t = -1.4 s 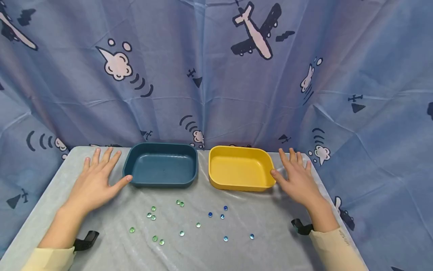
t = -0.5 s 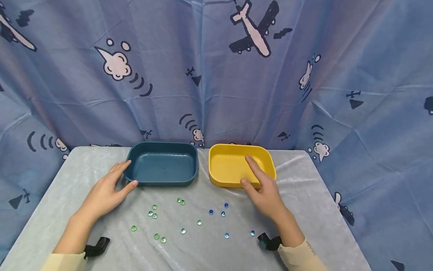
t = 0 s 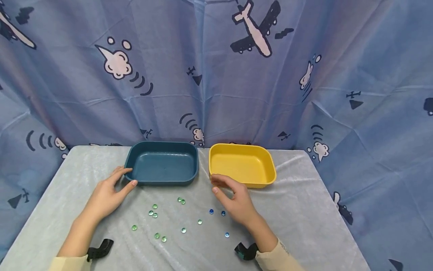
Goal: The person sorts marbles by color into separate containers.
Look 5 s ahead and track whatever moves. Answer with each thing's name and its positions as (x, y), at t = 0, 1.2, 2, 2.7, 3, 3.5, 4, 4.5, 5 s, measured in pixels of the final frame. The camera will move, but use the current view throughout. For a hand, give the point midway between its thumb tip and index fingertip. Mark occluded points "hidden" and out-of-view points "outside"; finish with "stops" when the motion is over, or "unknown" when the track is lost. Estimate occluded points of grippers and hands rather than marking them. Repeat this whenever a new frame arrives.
green glass marble: (183, 202) (183, 202) (183, 202) (183, 199) (179, 199) (175, 191) (173, 176) (181, 163) (183, 163)
right hand: (219, 182) (188, 200) (189, 203) (189, 201) (186, 201) (181, 193) (178, 177) (186, 164) (188, 163)

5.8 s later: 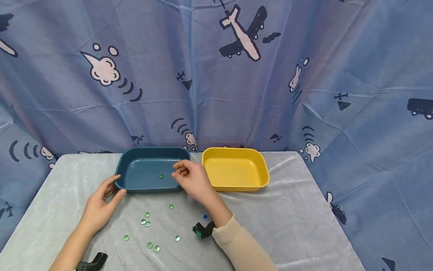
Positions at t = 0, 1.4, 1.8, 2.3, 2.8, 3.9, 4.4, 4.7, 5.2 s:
green glass marble: (171, 206) (171, 206) (171, 206) (170, 205) (170, 206) (164, 205) (168, 192) (174, 184) (178, 175)
right hand: (180, 172) (175, 206) (175, 208) (175, 207) (175, 208) (169, 207) (172, 194) (178, 185) (183, 176)

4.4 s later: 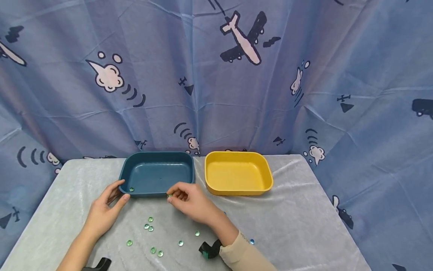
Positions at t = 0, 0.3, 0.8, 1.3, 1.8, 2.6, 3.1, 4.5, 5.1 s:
green glass marble: (170, 196) (176, 187) (180, 178) (181, 176) (166, 183) stops
right hand: (175, 198) (180, 188) (185, 179) (187, 176) (186, 177) (175, 186) (159, 203) (155, 220) (156, 220)

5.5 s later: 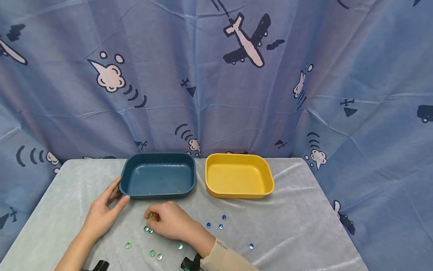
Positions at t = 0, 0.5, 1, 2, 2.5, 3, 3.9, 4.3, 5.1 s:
green glass marble: (148, 219) (149, 203) (163, 183) (177, 172) (168, 191) (168, 191) (168, 191) hidden hidden
right hand: (154, 219) (153, 206) (168, 184) (182, 173) (182, 173) (181, 176) (186, 206) (193, 218) (201, 233)

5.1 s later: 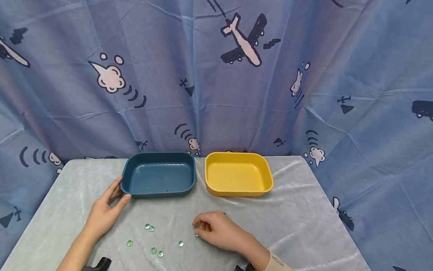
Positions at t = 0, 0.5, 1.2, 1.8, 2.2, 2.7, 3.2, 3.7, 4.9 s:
green glass marble: (196, 236) (197, 234) (197, 233) (198, 232) (198, 232) (198, 232) (198, 232) (197, 228) (200, 181)
right hand: (201, 230) (201, 234) (201, 235) (201, 235) (202, 235) (202, 236) (202, 236) (202, 231) (207, 183)

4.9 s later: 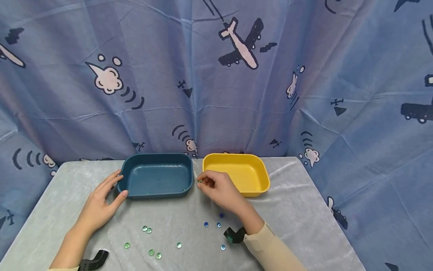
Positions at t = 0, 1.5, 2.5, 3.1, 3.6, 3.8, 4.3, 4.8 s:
green glass marble: (200, 181) (180, 187) stops
right hand: (205, 184) (188, 169) (195, 182) (197, 203) (192, 223) (190, 229) (186, 242) (185, 247)

